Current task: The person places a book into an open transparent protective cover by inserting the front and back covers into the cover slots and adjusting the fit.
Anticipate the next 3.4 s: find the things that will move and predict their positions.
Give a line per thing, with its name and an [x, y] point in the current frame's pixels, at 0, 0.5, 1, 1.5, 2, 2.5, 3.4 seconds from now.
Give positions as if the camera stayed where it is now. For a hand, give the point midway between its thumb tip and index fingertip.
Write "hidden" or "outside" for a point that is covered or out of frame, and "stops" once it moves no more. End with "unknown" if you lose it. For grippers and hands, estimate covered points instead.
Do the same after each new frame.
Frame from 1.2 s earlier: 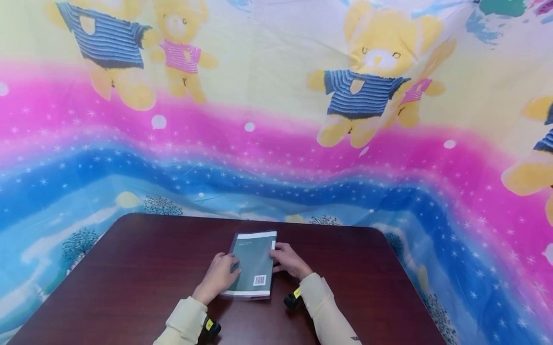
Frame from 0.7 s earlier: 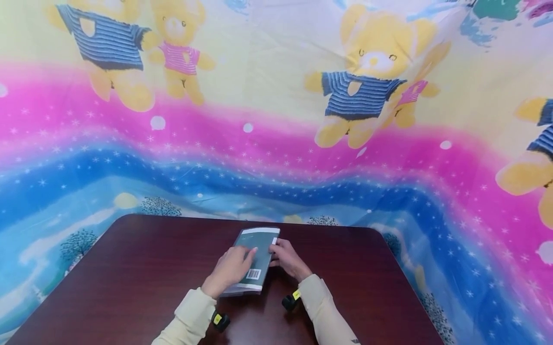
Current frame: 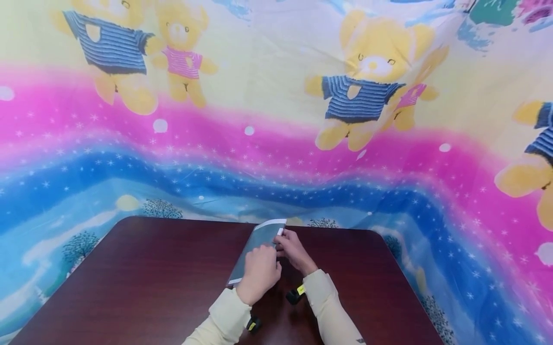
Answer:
green book in transparent cover: [257, 247] [269, 239] [268, 233] [267, 239] [268, 245] [267, 251] [265, 258]
left hand: [278, 264] [276, 256] [268, 241] [261, 234] [254, 242] [251, 250] [247, 260]
right hand: [275, 238] [273, 229] [275, 238] [273, 247] [281, 251] [285, 253] [282, 257]

